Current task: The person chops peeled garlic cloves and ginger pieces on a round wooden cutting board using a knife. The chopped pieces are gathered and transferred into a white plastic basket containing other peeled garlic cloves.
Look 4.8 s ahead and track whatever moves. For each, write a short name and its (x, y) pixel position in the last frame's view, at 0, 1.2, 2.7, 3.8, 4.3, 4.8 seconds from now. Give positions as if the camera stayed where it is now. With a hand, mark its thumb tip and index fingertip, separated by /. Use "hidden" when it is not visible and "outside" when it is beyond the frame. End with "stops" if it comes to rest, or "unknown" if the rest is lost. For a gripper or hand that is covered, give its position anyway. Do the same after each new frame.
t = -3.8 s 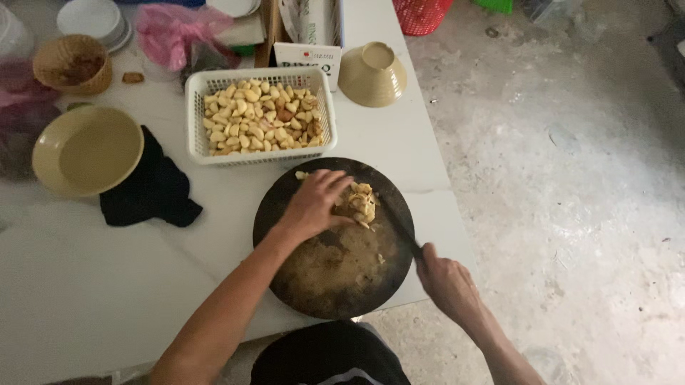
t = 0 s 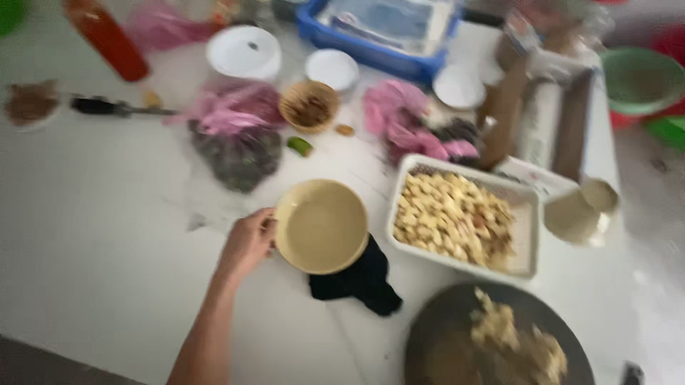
kitchen knife: (634, 374) outside outside outside outside outside
wide beige bowl: (320, 226) (300, 213) stops
pile of sliced garlic: (546, 356) (546, 356) (546, 356) (525, 343) stops
pile of sliced garlic: (495, 321) (489, 326) (480, 317) (475, 301) stops
left hand: (277, 223)/(280, 215) (486, 333)/(499, 318) (479, 328)/(485, 317) (507, 333)/(526, 325) (448, 245)/(447, 229) (471, 234)/(485, 221)
right hand: (517, 351)/(524, 349) outside outside outside outside outside

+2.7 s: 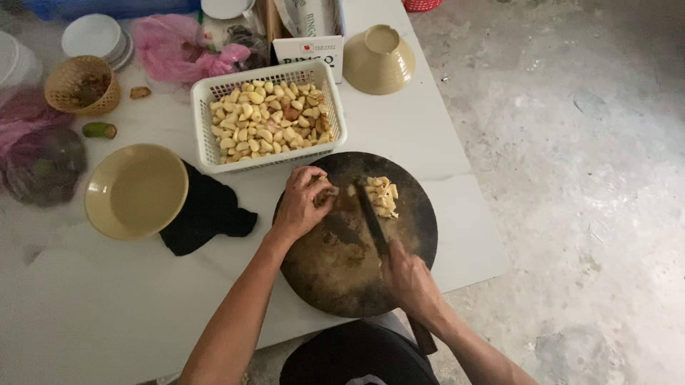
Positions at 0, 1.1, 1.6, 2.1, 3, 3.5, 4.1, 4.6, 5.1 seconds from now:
kitchen knife: (377, 233) (416, 230) (414, 236) (389, 240) (399, 245) (364, 209) stops
white plastic basket of garlic and ginger: (269, 115) (269, 115) (269, 115) (269, 115) (269, 115) (273, 113) (261, 90) (270, 115) (267, 118)
left hand: (331, 201)/(328, 189) (355, 193)/(366, 178) (254, 144)/(249, 131) (301, 129)/(310, 112) (277, 123)/(286, 111) (207, 110)/(197, 109) (198, 103)/(193, 110) (202, 114)/(198, 116) (207, 120)/(204, 120)
right hand: (385, 256)/(391, 258) (449, 252)/(444, 240) (445, 267)/(444, 258) (423, 277)/(419, 263) (423, 281)/(424, 261) (377, 167)/(379, 145) (333, 98)/(342, 96) (327, 83)/(335, 78) (319, 88)/(331, 87)

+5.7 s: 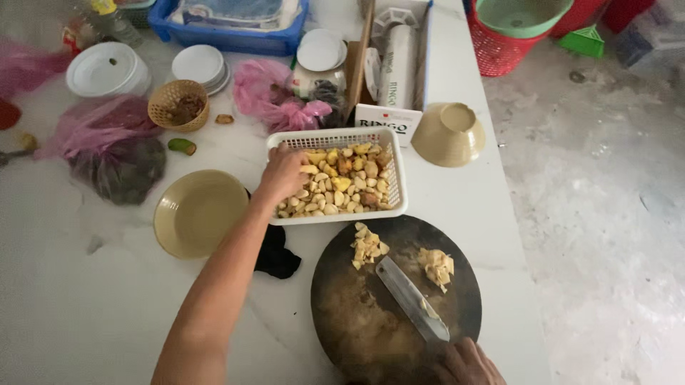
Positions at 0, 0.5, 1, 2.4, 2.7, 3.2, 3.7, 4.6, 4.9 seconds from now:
kitchen knife: (415, 303) (435, 332) (390, 346) (372, 323) (364, 314) (385, 307) (434, 360) (421, 355) (425, 361)
peeled yellow ginger piece: (308, 169) (340, 252) (355, 325) (367, 311) (361, 304) (363, 343) (378, 365) stops
peeled yellow ginger piece: hidden hidden hidden hidden hidden hidden (368, 343) (402, 342) (398, 341)
left hand: (303, 179)/(303, 164) (330, 241)/(337, 224) (341, 319)/(330, 299) (349, 322)/(350, 313) (346, 323)/(350, 312) (353, 325)/(355, 315) (362, 356)/(361, 338) (398, 352)/(401, 342) (392, 350)/(399, 339)
right hand: (432, 365)/(438, 340) (448, 368)/(456, 356) (419, 378)/(426, 376) (420, 358)/(415, 356) (414, 347)/(406, 339) (414, 343)/(420, 338) outside outside outside

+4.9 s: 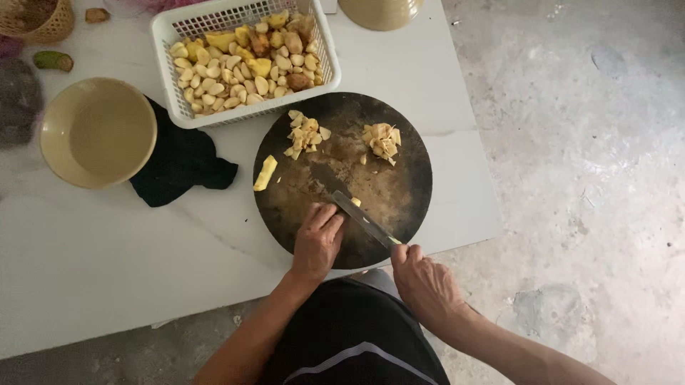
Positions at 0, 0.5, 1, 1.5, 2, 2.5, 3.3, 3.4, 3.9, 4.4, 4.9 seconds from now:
kitchen knife: (367, 221) (357, 210) (359, 209) (359, 208) (359, 209) (356, 213) (353, 205) (350, 204) (353, 204) stops
right hand: (407, 265)/(411, 254) (395, 252)/(397, 236) (401, 254)/(400, 234) (398, 252)/(398, 235) (399, 250)/(402, 240) (402, 255)/(402, 243) (394, 246)/(394, 235) (393, 245)/(393, 234) (397, 246)/(398, 236) (399, 245)/(399, 235) (404, 246)/(401, 234)

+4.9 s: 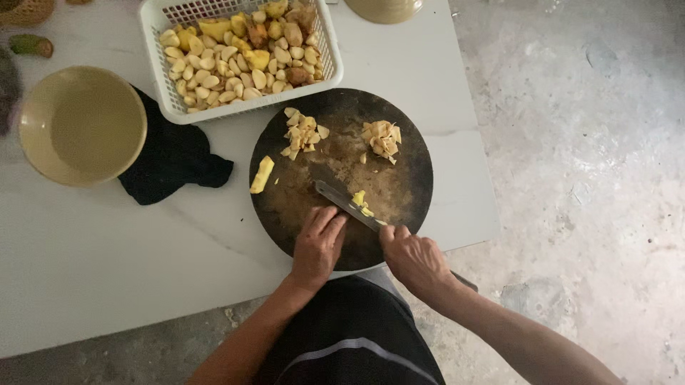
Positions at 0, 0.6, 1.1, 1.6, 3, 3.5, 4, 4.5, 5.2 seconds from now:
kitchen knife: (352, 209) (364, 216) (358, 202) (350, 202) (356, 204) (353, 202) (352, 204) stops
right hand: (401, 247)/(398, 236) (414, 259)/(411, 250) (408, 240)/(408, 235) (400, 231)/(399, 225) (409, 236)/(405, 226) (402, 230)/(403, 224) (407, 234)/(401, 224) stops

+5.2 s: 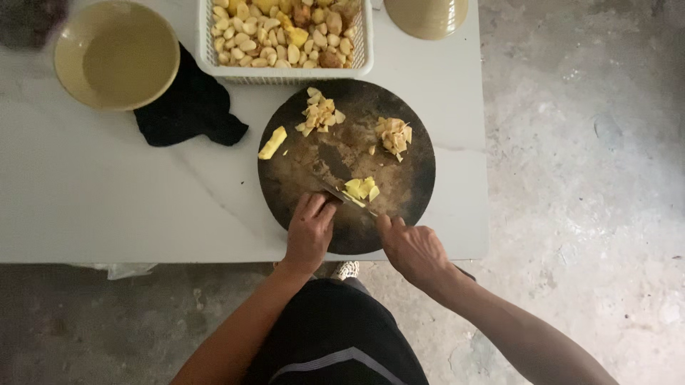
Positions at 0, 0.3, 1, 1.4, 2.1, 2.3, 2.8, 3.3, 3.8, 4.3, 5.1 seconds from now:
right hand: (399, 236)/(393, 222) (394, 235)/(392, 222) (389, 228)/(390, 225) (384, 231)/(384, 218) (388, 235)/(391, 228) (388, 232)/(387, 221) (393, 236)/(389, 227) (389, 235)/(389, 230) (388, 238)/(386, 228) (387, 223)/(383, 205) (395, 243)/(394, 232)

